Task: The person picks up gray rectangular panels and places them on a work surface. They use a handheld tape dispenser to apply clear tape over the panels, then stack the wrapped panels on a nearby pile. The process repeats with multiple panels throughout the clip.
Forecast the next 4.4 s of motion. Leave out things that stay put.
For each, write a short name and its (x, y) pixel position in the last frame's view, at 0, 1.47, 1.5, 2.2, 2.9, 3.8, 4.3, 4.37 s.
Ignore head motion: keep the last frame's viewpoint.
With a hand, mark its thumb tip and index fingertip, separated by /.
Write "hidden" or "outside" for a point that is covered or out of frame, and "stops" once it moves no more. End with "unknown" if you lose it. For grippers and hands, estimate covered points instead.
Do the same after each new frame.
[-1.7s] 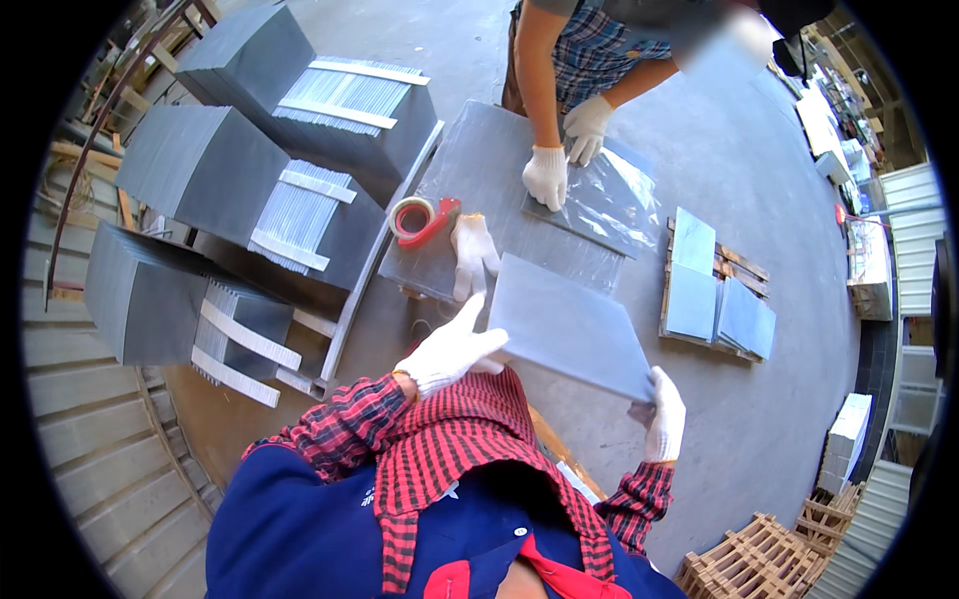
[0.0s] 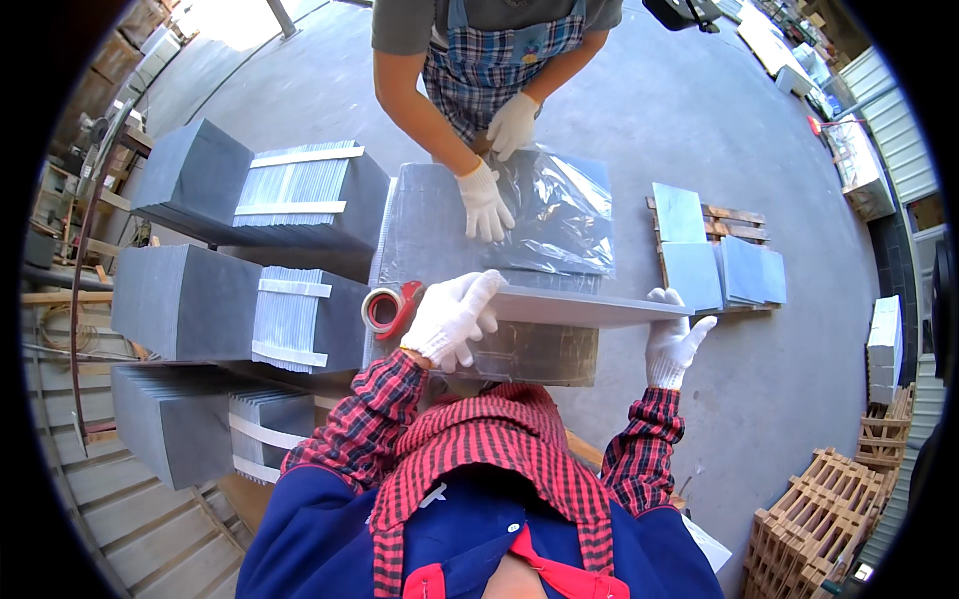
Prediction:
gray square panel: (577, 307) (560, 214) (560, 214) (557, 203) (553, 221) (575, 265) stops
left hand: (491, 277)/(498, 293) (506, 211)/(487, 213) (506, 211)/(487, 213) (499, 212)/(476, 197) (510, 251)/(484, 246) (444, 371)/(444, 354) (358, 476)/(361, 472) (350, 475)/(353, 471)
right hand: (712, 319)/(666, 290) (624, 250)/(608, 267) (623, 250)/(608, 267) (615, 235)/(625, 249) (617, 269)/(619, 279) (627, 348)/(632, 350) (477, 311)/(492, 289) (486, 307)/(501, 297)

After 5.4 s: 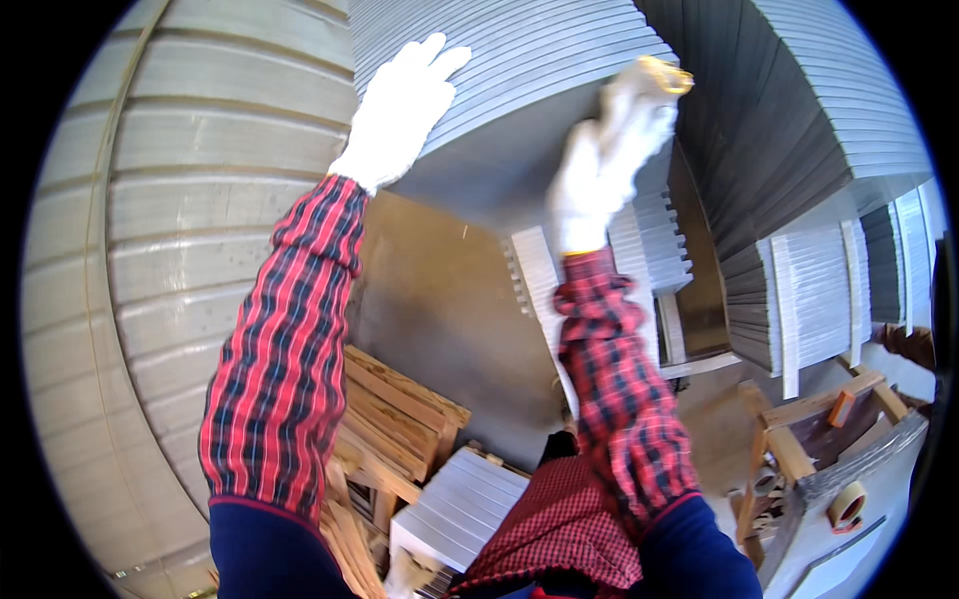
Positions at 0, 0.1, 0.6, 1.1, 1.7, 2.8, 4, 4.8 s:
gray square panel with dark vein: (517, 165) (517, 165) (517, 165) (517, 165) (517, 165) (548, 173) (703, 482) (691, 596)
loose white work glove: (637, 112) (523, 154) (529, 174) (484, 230) (545, 235) (434, 2) stops
left hand: (447, 89)/(464, 56) (450, 87)/(471, 52) (443, 93)/(462, 57) (452, 97)/(468, 61) (450, 105)/(468, 71) (388, 159)/(401, 158) (648, 410)/(608, 363) (778, 545)/(762, 514)
right hand: (580, 137)/(634, 104) (490, 167)/(535, 133) (497, 191)/(545, 168) (487, 222)/(528, 215) (561, 218)/(553, 215) (644, 68)/(686, 63) (804, 451)/(802, 427) outside

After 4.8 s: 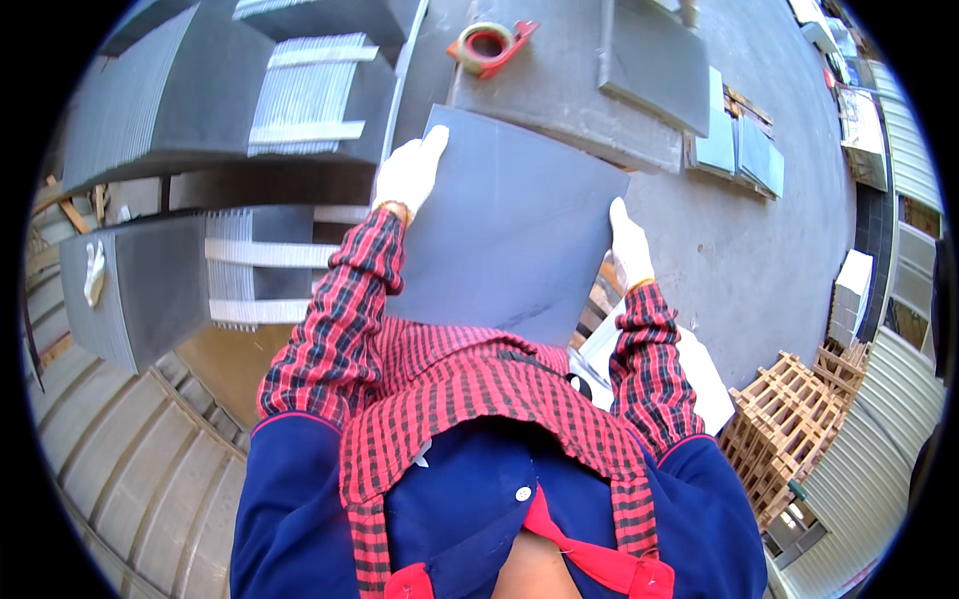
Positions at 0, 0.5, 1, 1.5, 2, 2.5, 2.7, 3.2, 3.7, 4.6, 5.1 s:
gray square panel with dark vein: (502, 232) (510, 206) (593, 161) (592, 169) (560, 144) (567, 125) (581, 129) (585, 129) (579, 115) (599, 135) (602, 139)
left hand: (441, 141)/(428, 158) (449, 139)/(425, 133) (462, 69)/(495, 70) (461, 79)/(469, 118) (476, 94)/(479, 94) (485, 79)/(494, 68) (517, 86)/(515, 82) (523, 80)/(530, 87) (519, 62)/(532, 70) (526, 87)/(543, 93) (528, 86)/(545, 95)
right hand: (615, 203)/(601, 219) (603, 236)/(586, 251) (691, 229)/(655, 222) (698, 208)/(681, 184) (693, 170)/(669, 173) (659, 146)/(653, 169) (663, 151)/(655, 171) (648, 155)/(631, 158) (688, 128)/(633, 132) (671, 142)/(629, 136) (670, 143)/(626, 134)

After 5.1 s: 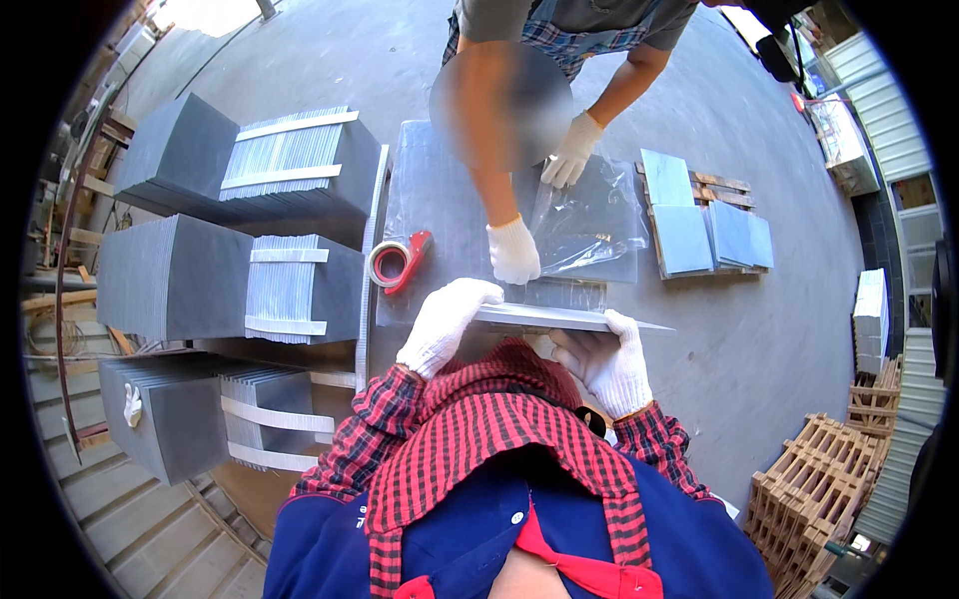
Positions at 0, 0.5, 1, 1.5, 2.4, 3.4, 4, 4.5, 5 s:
gray square panel with dark vein: (554, 320) (562, 325) (558, 326) (564, 337) (596, 338) (613, 196) (593, 212) (591, 218) (586, 220)
left hand: (478, 294)/(496, 296) (485, 307)/(500, 307) (463, 281)/(472, 270) (479, 314)/(471, 296) (524, 340)/(534, 313) (567, 209)/(571, 200) (544, 233)/(519, 219) (538, 223)/(522, 218) (520, 203)/(514, 220)
right hand: (613, 312)/(577, 310) (613, 326)/(581, 321) (614, 331)/(586, 322) (610, 342)/(588, 335) (634, 406)/(618, 383) (655, 246)/(640, 238) (617, 267)/(601, 263) (611, 268)/(594, 263) (644, 266)/(631, 261)

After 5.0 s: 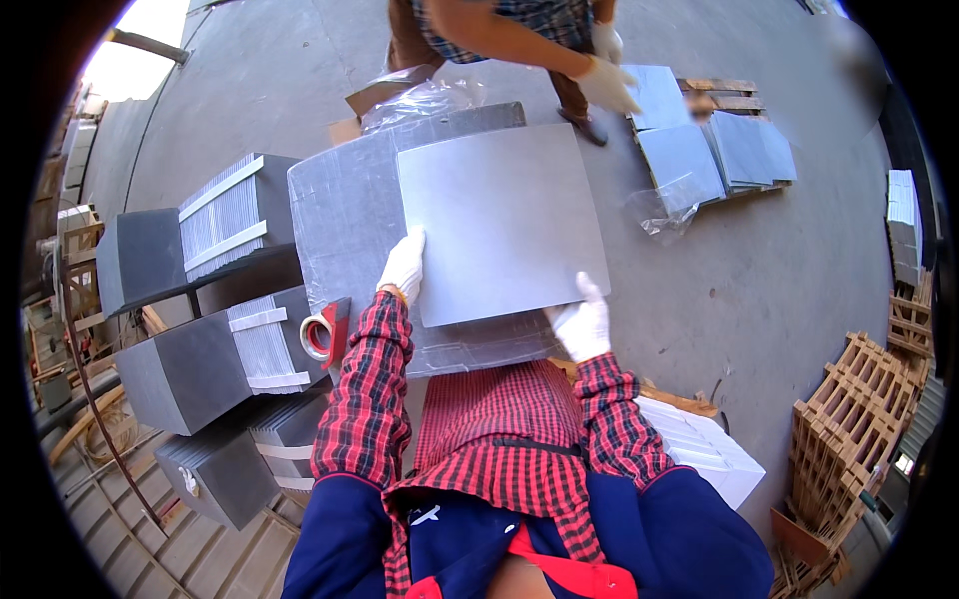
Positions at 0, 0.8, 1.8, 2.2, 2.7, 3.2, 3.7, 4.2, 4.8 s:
gray square panel with dark vein: (502, 225) (503, 268) (509, 325) (507, 342) (506, 371) (496, 397) (495, 400) (521, 396) (510, 398)
clear plastic sheet: (664, 210) (664, 210) (664, 210) (664, 210) (664, 210) (664, 210) (548, 201) (555, 184) (529, 186)
left hand: (417, 229)/(426, 239) (411, 282)/(428, 290) (431, 342)/(423, 322) (439, 368)/(428, 347) (430, 379)/(429, 361) (409, 334)/(422, 312) (535, 247)/(553, 198) (562, 203)/(575, 186) (548, 257)/(553, 253)
right hand: (582, 275)/(570, 265) (612, 250)/(595, 254) (633, 305)/(613, 290) (622, 305)/(600, 306) (667, 333)/(614, 348) (639, 381)/(615, 384) (640, 388)/(619, 396) stops

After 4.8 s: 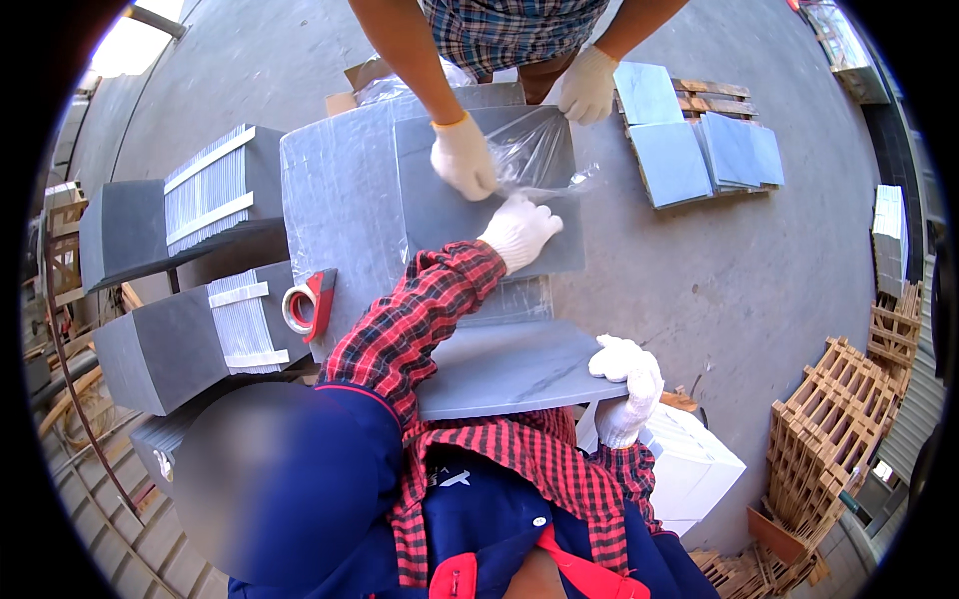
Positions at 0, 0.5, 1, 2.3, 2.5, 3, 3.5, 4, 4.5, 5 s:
gray square panel with dark vein: (506, 370) (498, 371) (493, 375) (500, 386) (495, 380) (492, 353) (479, 344) (593, 369) (603, 294) (540, 220)
clear plastic sheet: (533, 157) (540, 182) (527, 183) (507, 203) (502, 204) (503, 201) (503, 199) (504, 196) (487, 181) hidden
left hand: (543, 235)/(548, 232) (514, 206)/(542, 181) (487, 235)/(487, 231) (481, 249)/(488, 230) (463, 275)/(478, 250) (486, 295)/(514, 267) (482, 293)/(515, 275) (487, 282)/(512, 267) (494, 290)/(511, 262) (482, 287)/(467, 265)
right hand: (637, 367)/(616, 373) (636, 368)/(614, 374) (639, 372)/(617, 376) (655, 394)/(610, 371) (647, 385)/(605, 360) (577, 335)/(571, 328) (561, 341)/(545, 325) (649, 414)/(651, 399) (703, 322)/(698, 308) (623, 200)/(611, 211)

